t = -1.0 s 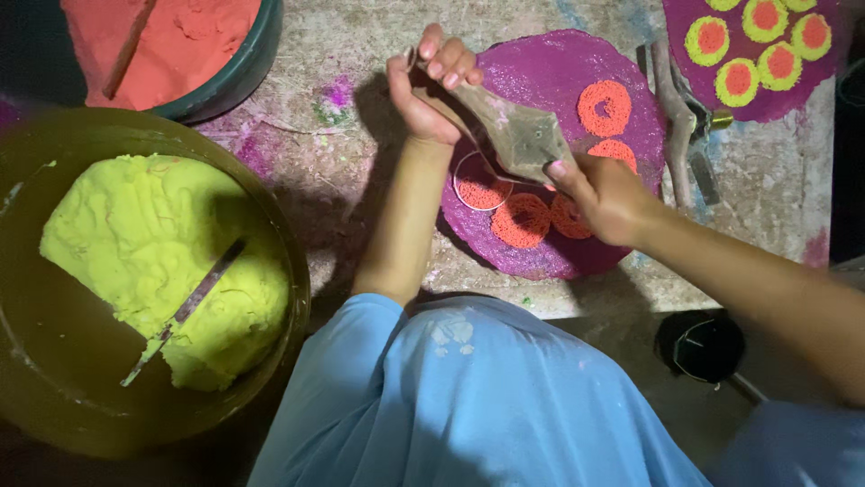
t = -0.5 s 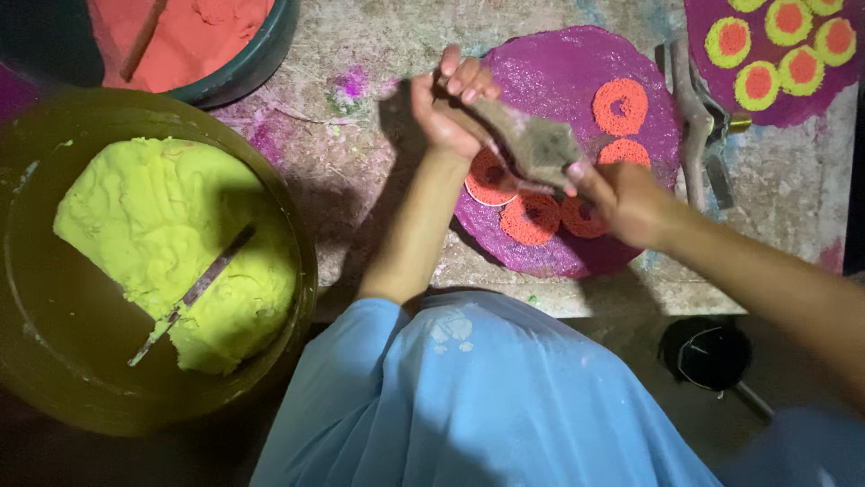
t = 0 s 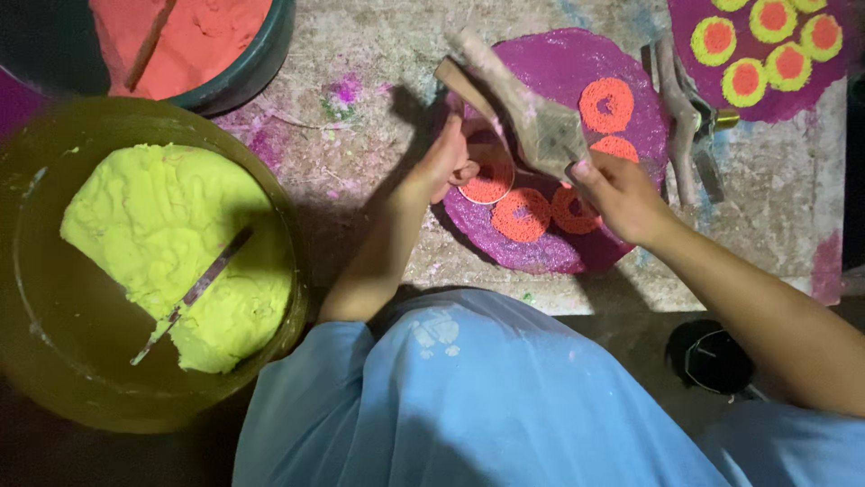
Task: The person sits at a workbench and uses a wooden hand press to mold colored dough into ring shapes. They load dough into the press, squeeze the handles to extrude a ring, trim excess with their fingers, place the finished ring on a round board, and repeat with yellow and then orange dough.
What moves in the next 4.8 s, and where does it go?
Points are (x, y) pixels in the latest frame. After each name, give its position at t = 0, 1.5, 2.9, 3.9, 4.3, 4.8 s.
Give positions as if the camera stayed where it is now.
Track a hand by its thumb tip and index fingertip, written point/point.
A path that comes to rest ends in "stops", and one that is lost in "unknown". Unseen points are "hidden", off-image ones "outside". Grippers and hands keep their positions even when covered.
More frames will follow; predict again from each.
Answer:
wooden hand press with brass barrel: (534, 126) (691, 203) (654, 164) (494, 78) (511, 80) (511, 98)
thin white ring mold: (484, 173) (486, 108) (487, 102) (487, 119) stops
left hand: (456, 113)/(482, 121) (484, 233)/(481, 226) (475, 134)/(478, 126) outside/(407, 12) (421, 10)/(432, 28) (429, 20)/(432, 40)
right hand: (578, 165)/(582, 191) (693, 274)/(635, 243) (659, 245)/(601, 233) (537, 85)/(546, 124) (557, 89)/(567, 120) (552, 105)/(559, 128)

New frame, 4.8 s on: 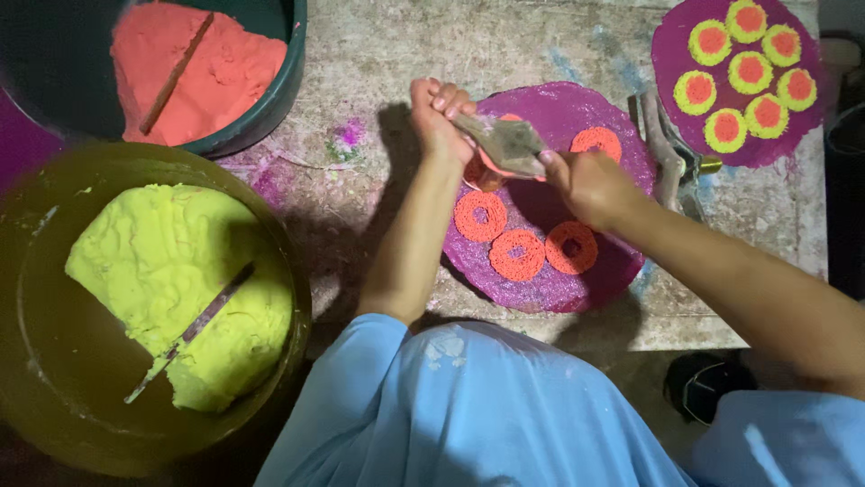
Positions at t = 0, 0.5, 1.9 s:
wooden hand press with brass barrel: (506, 145) (619, 125) (523, 435)
thin white ring mold: (484, 166) (485, 163) (601, 267)
left hand: (429, 74)/(432, 92) (457, 140)/(448, 127) (530, 432)/(510, 397)
right hand: (544, 153)/(551, 173) (667, 167)/(645, 210) (591, 455)/(620, 379)

